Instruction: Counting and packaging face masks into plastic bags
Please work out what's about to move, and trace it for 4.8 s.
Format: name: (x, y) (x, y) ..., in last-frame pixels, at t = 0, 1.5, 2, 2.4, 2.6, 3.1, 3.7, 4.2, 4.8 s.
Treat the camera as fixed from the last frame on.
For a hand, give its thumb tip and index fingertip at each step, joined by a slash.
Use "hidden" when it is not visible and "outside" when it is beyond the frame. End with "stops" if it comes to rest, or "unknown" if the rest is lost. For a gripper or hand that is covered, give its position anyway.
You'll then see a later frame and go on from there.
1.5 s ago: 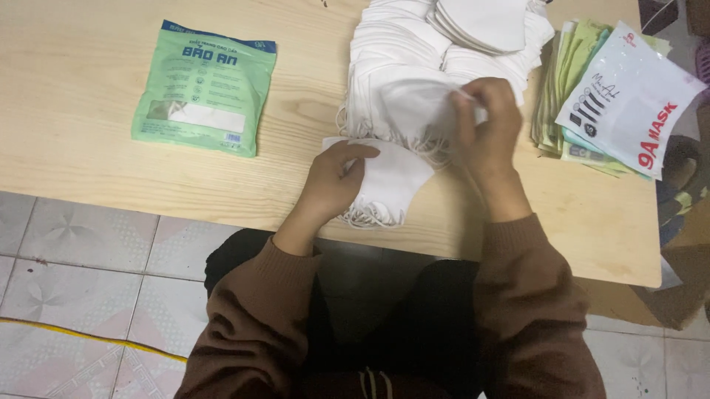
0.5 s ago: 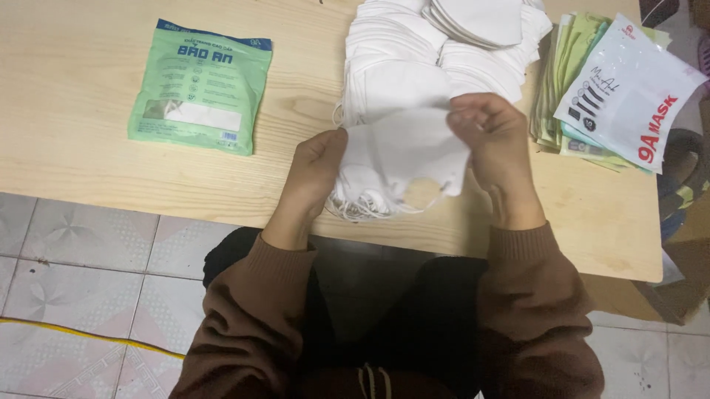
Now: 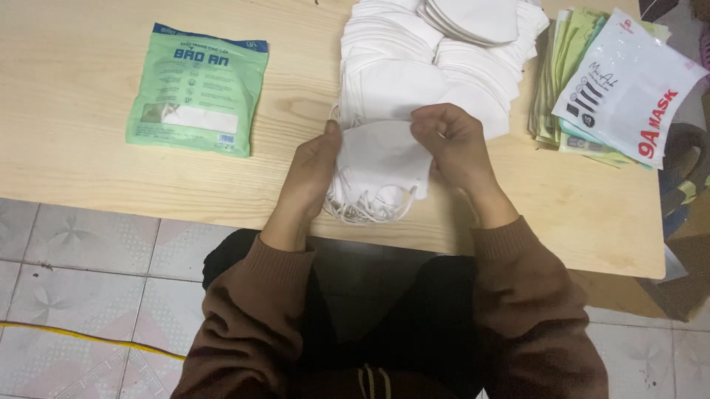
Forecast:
stack of white face masks: (366, 202) (359, 200) (364, 179) (358, 177) (360, 180) (428, 122) (412, 111) stops
bunch of white face masks: (383, 158) (388, 157) (292, 107) (290, 104) (299, 107) (347, 141) (376, 162) (370, 177) (381, 173)
white folded face mask: hidden hidden hidden hidden hidden hidden (457, 98) (387, 172) (388, 169)
left hand: (335, 126)/(358, 139) (338, 133)/(357, 137) (251, 107)/(260, 102) (252, 108)/(258, 100) (257, 111)/(262, 100) (304, 116)/(309, 111) (357, 141)/(363, 134) (351, 139)/(364, 133) (359, 145)/(365, 135)
right hand: (414, 129)/(414, 116) (409, 139)/(416, 129) (393, 137)/(395, 135) (362, 183)/(381, 137) (362, 185)/(375, 151) (444, 127)/(469, 87) (485, 96)/(497, 97) (396, 158)/(400, 147) (443, 129)/(460, 97)

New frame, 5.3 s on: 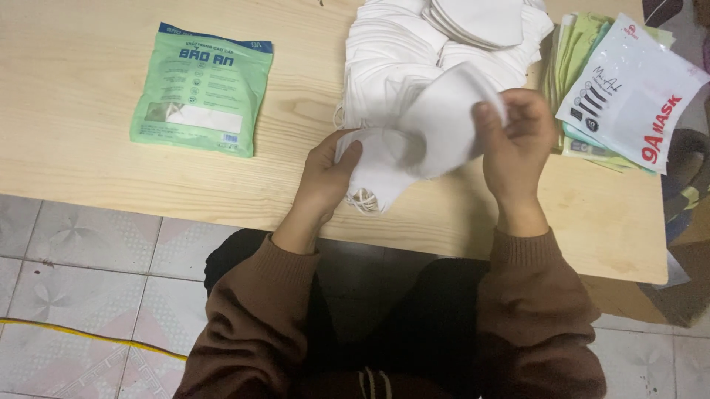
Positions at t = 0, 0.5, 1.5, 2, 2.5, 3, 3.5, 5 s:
white folded face mask: (449, 120) (387, 175) (388, 167) hidden hidden hidden hidden hidden
white folded face mask: hidden hidden (450, 113) (395, 170) (392, 169) (389, 170) hidden hidden
white folded face mask: hidden hidden hidden hidden (429, 117) (440, 124) (423, 147) (390, 168)
left hand: (354, 140)/(362, 131) (363, 144)/(368, 134) (362, 145)/(365, 131) (357, 141)/(364, 130) (365, 147)/(365, 131) (362, 148)/(364, 132) (357, 142)/(360, 128) (378, 168)/(387, 159)
right hand: (484, 104)/(502, 98) (394, 155)/(398, 144) (486, 99)/(491, 96) (412, 146)/(413, 137) (440, 116)/(448, 94) (457, 112)/(461, 111) (440, 122)/(456, 108) (391, 165)/(401, 140)

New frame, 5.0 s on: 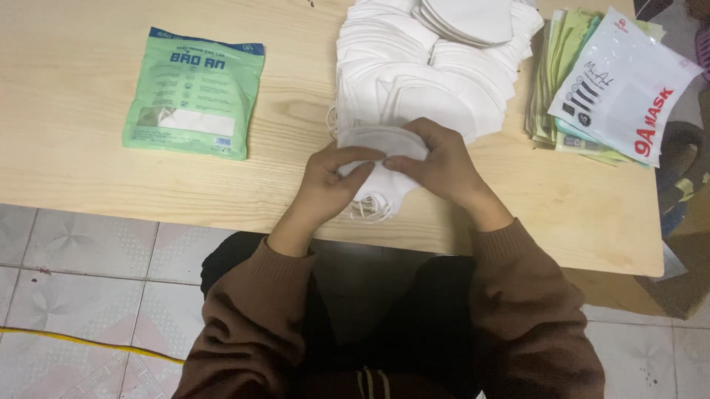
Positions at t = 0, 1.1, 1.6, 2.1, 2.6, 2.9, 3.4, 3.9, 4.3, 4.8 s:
bunch of white face masks: (379, 174) (363, 156) (367, 180) (370, 171) (368, 168) (358, 185) (370, 184) (367, 179) (373, 184) (375, 175)
white folded face mask: (384, 166) (368, 150) hidden hidden hidden hidden hidden hidden hidden hidden
white folded face mask: hidden (469, 86) (374, 171) (376, 165) (372, 160) hidden hidden hidden hidden hidden
white folded face mask: hidden hidden hidden (422, 119) (458, 95) (395, 156) (383, 168) (413, 136) (386, 170) (383, 167)
left hand: (372, 166)/(380, 157) (344, 150)/(355, 136) (356, 141)/(361, 139) (350, 139)/(356, 137) (349, 137)/(353, 135) (342, 135)/(357, 140) (349, 137)/(363, 144) (345, 136)/(358, 138) (351, 138)/(362, 139) (360, 143)/(363, 140)
right hand: (385, 163)/(395, 138) (500, 90)/(521, 92) (386, 150)/(390, 139) (438, 125)/(451, 105) (492, 93)/(513, 93) (414, 143)/(423, 117) (405, 150)/(402, 135) (437, 119)/(445, 108) (399, 148)/(400, 140) (442, 128)/(455, 101)

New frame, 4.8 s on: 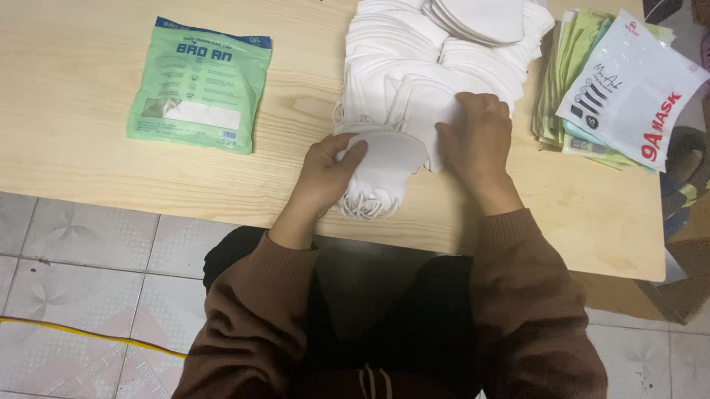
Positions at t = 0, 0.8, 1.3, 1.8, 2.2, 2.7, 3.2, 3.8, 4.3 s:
bunch of white face masks: (380, 172) (379, 169) (380, 168) (367, 185) (368, 185) (366, 182) (368, 183) (372, 176) (368, 169)
white folded face mask: (430, 120) (430, 120) (453, 117) (400, 165) (394, 167) (397, 174) (390, 169) (387, 159) (372, 158)
white folded face mask: hidden hidden hidden hidden hidden hidden hidden (432, 109) (440, 131)
left hand: (366, 139)/(369, 136) (356, 141)/(358, 134) (356, 140)/(357, 132) (349, 131)/(364, 131) (360, 138)/(372, 134) (353, 133)/(364, 124) (370, 140)/(377, 132) (350, 134)/(360, 128) (352, 134)/(362, 125)
right hand: (448, 126)/(462, 99) (449, 125)/(457, 103) (481, 95)/(487, 94) (418, 143)/(418, 132) (407, 144)/(409, 133) (406, 150)/(406, 142) (401, 145)/(401, 137) (441, 126)/(453, 109) (442, 130)/(458, 116)

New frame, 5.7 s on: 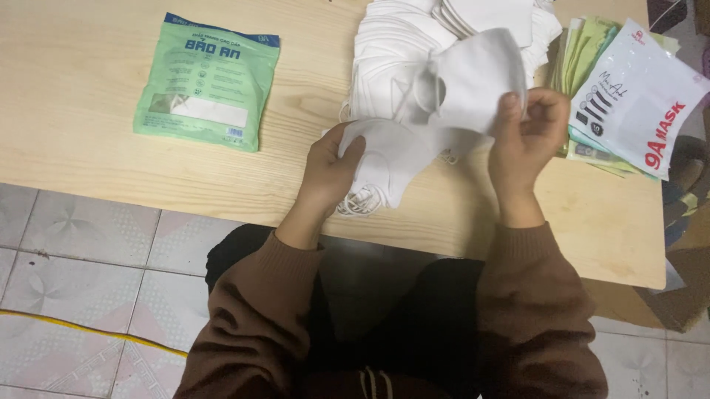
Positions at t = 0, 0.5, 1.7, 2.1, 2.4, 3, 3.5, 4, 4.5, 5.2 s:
bunch of white face masks: (377, 166) (379, 179) (379, 171) (380, 182) (384, 173) (384, 172) (378, 190) (383, 172) (381, 174) (373, 191)
white folded face mask: (475, 83) (394, 163) (380, 163) hidden hidden hidden hidden hidden hidden hidden
white folded face mask: hidden hidden (452, 124) (393, 173) (393, 168) (387, 166) hidden hidden hidden hidden
white folded face mask: hidden hidden hidden (430, 109) (430, 109) (451, 107) (405, 155) (392, 158) (388, 163) hidden
white folded face mask: hidden hidden hidden hidden hidden hidden (425, 98) (425, 98) (423, 114) (392, 149)
left hand: (359, 137)/(364, 125) (359, 132)/(370, 125) (356, 137)/(368, 127) (371, 136)/(377, 139) (364, 139)/(373, 139) (363, 140)/(358, 134) (361, 135)/(374, 134) (357, 140)/(367, 136) (355, 145)/(366, 134) (348, 139)/(356, 116)
right hand: (512, 94)/(526, 97) (419, 148)/(423, 140) (488, 108)/(503, 95) (407, 148)/(410, 133) (446, 119)/(460, 93) (489, 97)/(485, 91) (440, 129)/(432, 125) (451, 112)/(443, 105) (448, 111)/(452, 104) (419, 133)/(421, 135)

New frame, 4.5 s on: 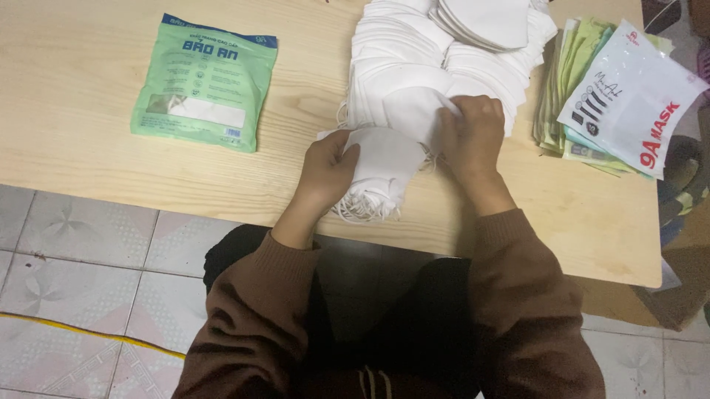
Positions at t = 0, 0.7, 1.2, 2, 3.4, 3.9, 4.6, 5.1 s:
bunch of white face masks: (379, 172) (372, 188) (372, 189) (353, 178) (428, 117) (414, 120) stops
white folded face mask: (422, 113) (391, 147) (384, 155) (302, 99) (384, 161) (385, 160) (372, 177) (379, 173)
white folded face mask: hidden hidden hidden hidden hidden (471, 109) (393, 168) (396, 162)
left hand: (354, 143)/(364, 133) (347, 137)/(355, 114) (354, 134)/(364, 124) (252, 107)/(254, 94) (353, 139)/(361, 123) (358, 133)/(370, 128) (366, 137)/(377, 130) (365, 137)/(374, 127)
right hand: (446, 110)/(450, 103) (417, 132)/(419, 133) (410, 135)/(410, 132) (368, 179)/(375, 141) (453, 116)/(471, 85) (515, 95)/(524, 92) (402, 142)/(407, 135) (454, 132)/(462, 104)

